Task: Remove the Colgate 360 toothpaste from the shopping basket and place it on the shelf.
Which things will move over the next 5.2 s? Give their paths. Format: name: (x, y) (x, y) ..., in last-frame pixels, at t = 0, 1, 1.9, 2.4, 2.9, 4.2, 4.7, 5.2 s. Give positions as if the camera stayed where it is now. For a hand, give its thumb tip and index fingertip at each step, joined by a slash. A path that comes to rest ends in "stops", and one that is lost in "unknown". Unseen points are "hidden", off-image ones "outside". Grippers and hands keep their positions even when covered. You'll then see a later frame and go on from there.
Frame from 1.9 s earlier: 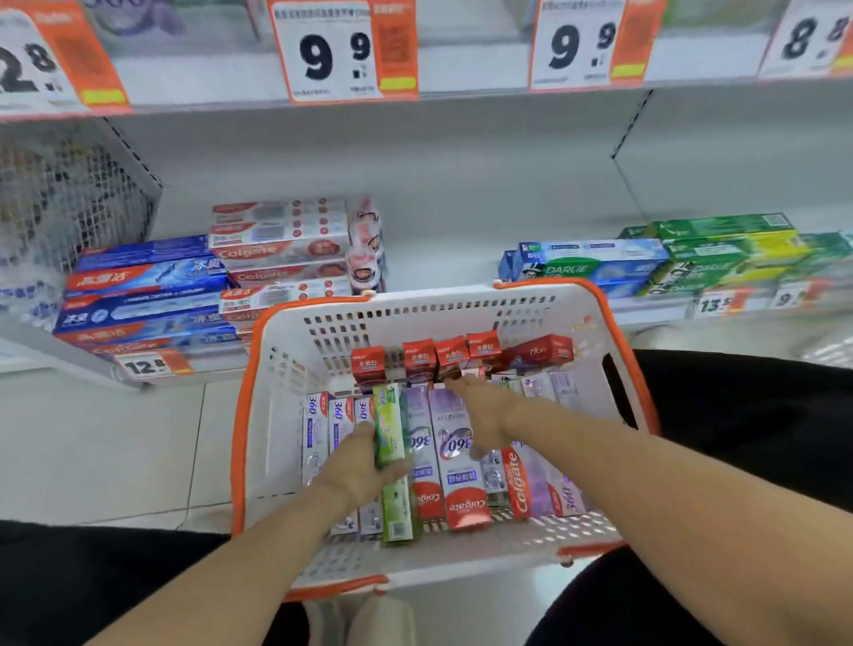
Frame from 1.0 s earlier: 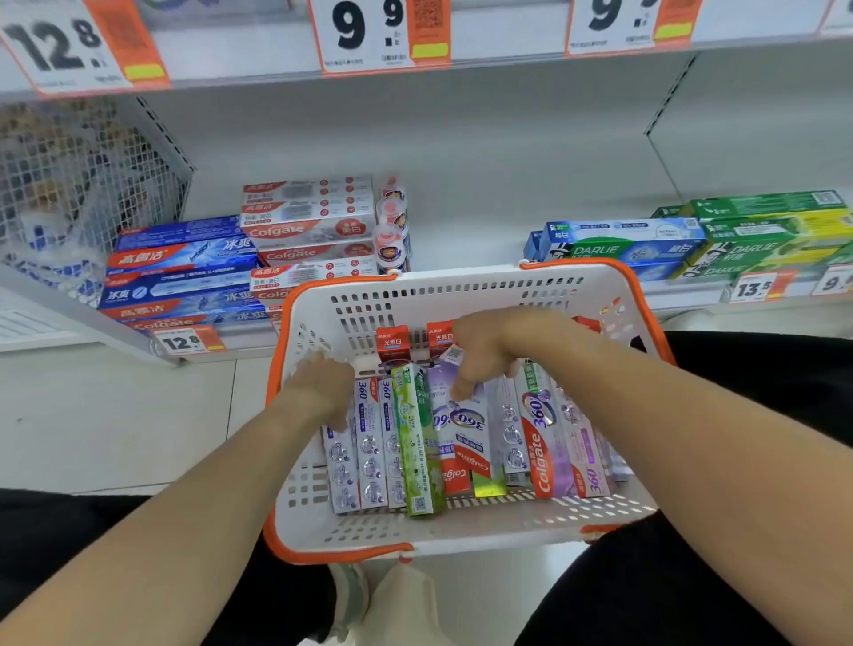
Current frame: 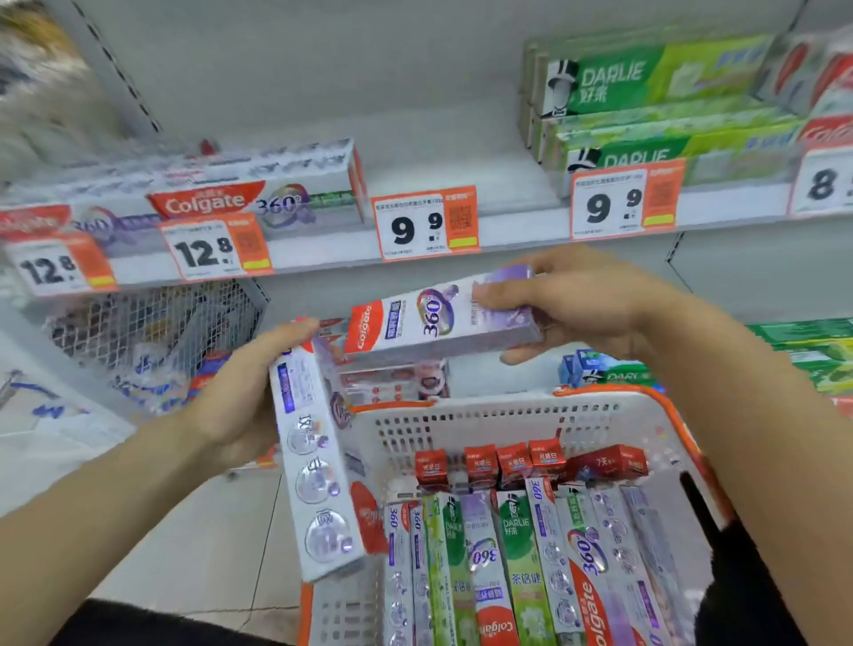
purple Colgate 360 toothpaste box: (440, 316) (348, 304) (358, 357) (186, 312) (53, 31) outside outside hidden
purple Colgate 360 toothpaste box: (324, 456) (335, 427) (218, 423) (64, 391) (65, 281) (1, 181) (58, 42) (110, 107)
left hand: (325, 327)/(350, 359) (334, 296)/(341, 306) (316, 333)/(343, 330) (60, 247)/(136, 257) (29, 182)/(27, 213) outside (23, 152)/outside (136, 221)/(112, 164)
right hand: (473, 301)/(476, 308) (365, 362)/(384, 279) (438, 288)/(423, 237) (271, 385)/(251, 308) (152, 75)/(134, 14) (40, 186)/(79, 147) (93, 6)/(127, 32) (135, 90)/(147, 77)

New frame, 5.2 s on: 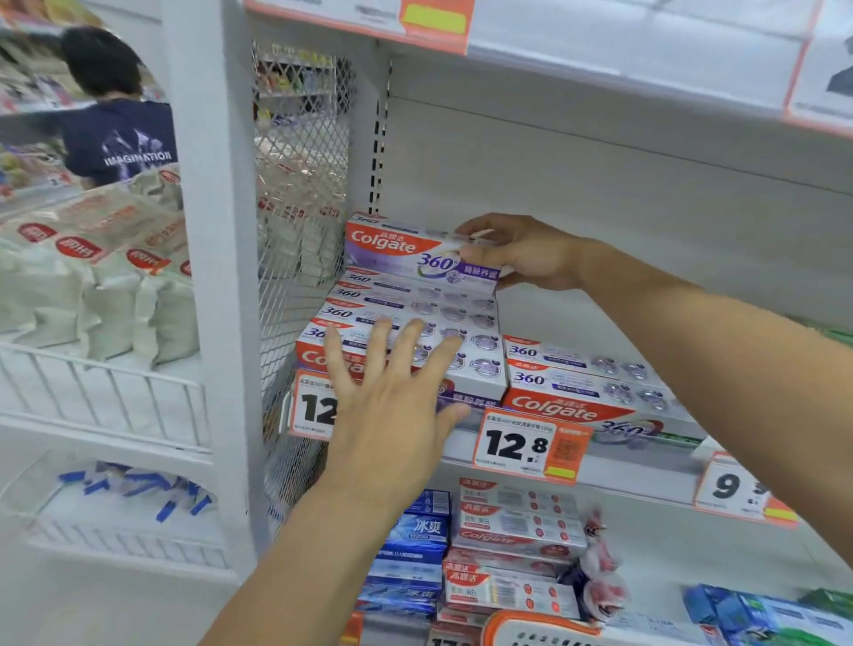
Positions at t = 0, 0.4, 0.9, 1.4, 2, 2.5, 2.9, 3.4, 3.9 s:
left hand: (470, 400)/(456, 332) (472, 400)/(456, 333) (481, 395)/(466, 324) outside outside outside outside outside outside
right hand: (460, 253)/(456, 237) (462, 255)/(459, 239) (513, 226)/(518, 207) outside outside outside outside outside outside

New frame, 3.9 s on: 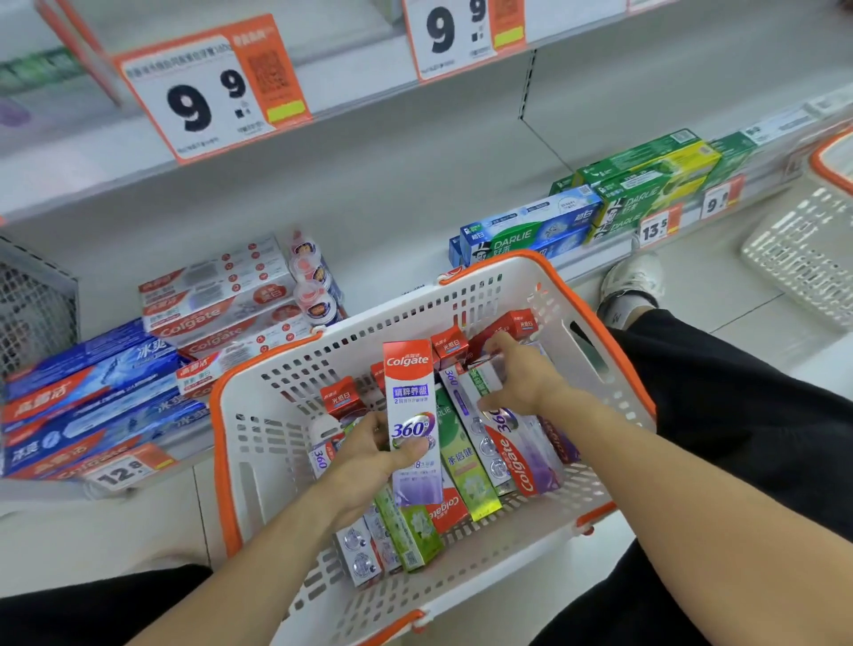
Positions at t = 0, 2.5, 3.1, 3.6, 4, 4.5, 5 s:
purple Colgate 360 toothpaste box: (413, 422) outside outside outside outside outside outside
green-label Colgate 360 toothpaste box: (513, 426) outside outside stops
left hand: (427, 446)/(411, 422) outside outside unknown
right hand: (479, 408)/(489, 356) outside outside outside outside outside outside

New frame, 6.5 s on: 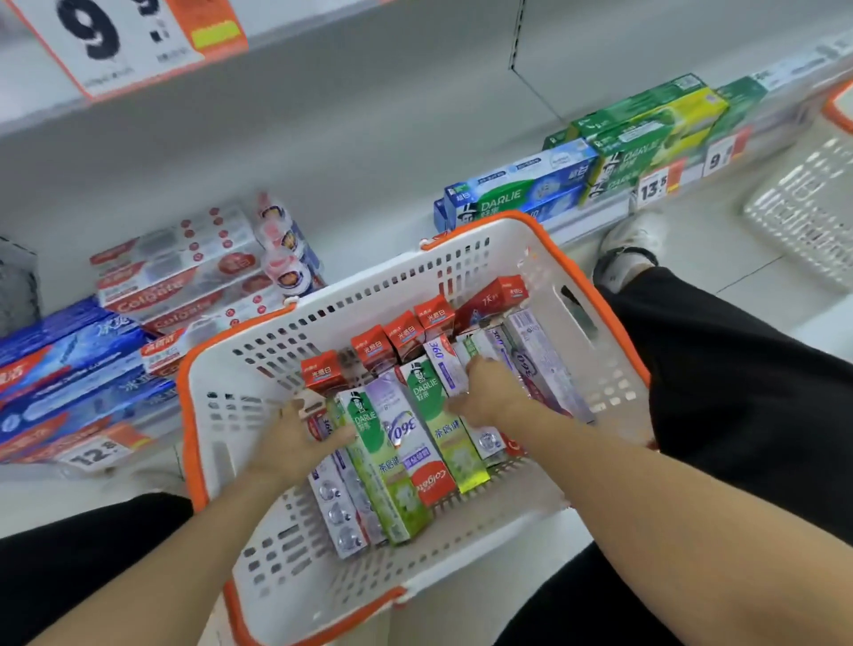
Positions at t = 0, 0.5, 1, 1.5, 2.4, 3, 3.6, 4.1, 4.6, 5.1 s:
green-label Colgate 360 toothpaste box: (464, 397) (475, 397) (392, 369) (296, 383) outside outside stops
purple Colgate 360 toothpaste box: (331, 486) (326, 495) (284, 448) (233, 443) outside outside outside outside hidden hidden
left hand: (360, 430)/(316, 405) (318, 440)/(300, 418) (210, 385)/(253, 352) (260, 358)/(275, 344) outside outside unknown
right hand: (447, 403)/(472, 374) (460, 408)/(476, 388) (379, 361)/(371, 359) (286, 362)/(274, 349) outside outside outside outside unknown

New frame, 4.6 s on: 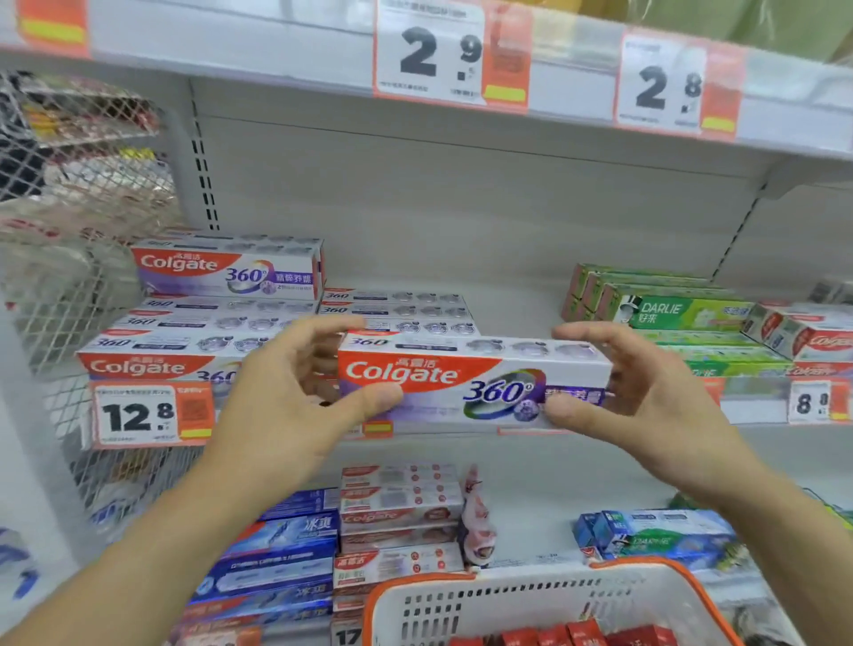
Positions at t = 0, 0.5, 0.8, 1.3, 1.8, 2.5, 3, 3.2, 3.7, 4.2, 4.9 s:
purple Colgate 360 toothpaste box: (473, 384) (239, 247) (240, 283) (247, 283) (268, 278) stops
left hand: (400, 402)/(372, 321) (228, 342)/(196, 321) (262, 370)/(248, 327) (265, 364)/(245, 322) (360, 400)/(358, 403) outside outside outside (510, 643)/outside (540, 618)/(547, 643) (689, 597)/(636, 537)
right hand: (550, 410)/(551, 340) (265, 262)/(290, 211) (266, 294)/(266, 246) (272, 291)/(274, 246) (421, 388)/(417, 385) outside outside outside outside outside outside/(660, 582)

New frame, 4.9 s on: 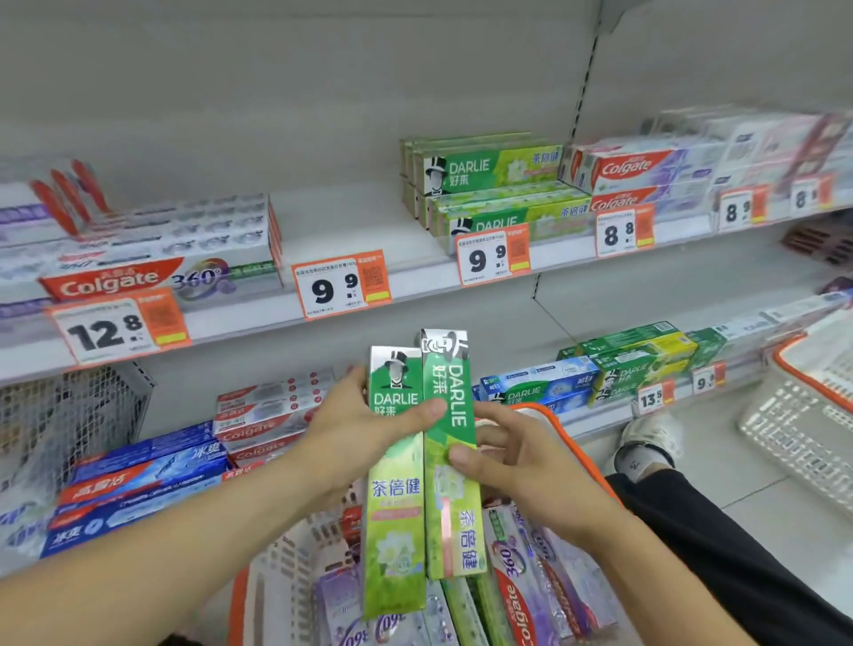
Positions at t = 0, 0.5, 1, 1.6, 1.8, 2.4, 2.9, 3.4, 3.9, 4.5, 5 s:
green Darlie toothpaste box: (395, 482) (398, 347) (413, 328) (415, 285) (447, 275) (491, 181) (503, 187) (506, 186) (514, 188) hidden hidden
green Darlie toothpaste box: (452, 453) (476, 151) (490, 179) (492, 158) (492, 158) (492, 158) (492, 158) (492, 158) (492, 158) hidden hidden
purple Colgate 360 toothpaste box: (344, 613) (344, 613) (344, 613) (344, 613) (344, 613) (344, 613) (344, 613) (344, 613) (344, 613) outside outside
purple Colgate 360 toothpaste box: (411, 587) (411, 587) (411, 587) (411, 587) (411, 587) (411, 587) (411, 587) (411, 587) (411, 587) (381, 630) (429, 607)
left hand: (445, 411)/(422, 377) (434, 264)/(403, 269) (437, 242)/(415, 253) (378, 199)/(397, 228) (408, 264)/(408, 276) (453, 217)/(415, 141) (460, 215)/(426, 188) (449, 218)/(428, 196) (395, 495)/(393, 480) (358, 629)/(338, 560) (368, 600)/(348, 570)
right hand: (449, 454)/(449, 410) (513, 173)/(483, 117) (524, 177)/(490, 147) (471, 339)/(468, 293) (530, 295)/(508, 250) (556, 190)/(555, 161) (547, 205)/(531, 148) (563, 199)/(536, 146) (477, 342)/(459, 320) outside/(401, 642) (421, 624)/(438, 609)

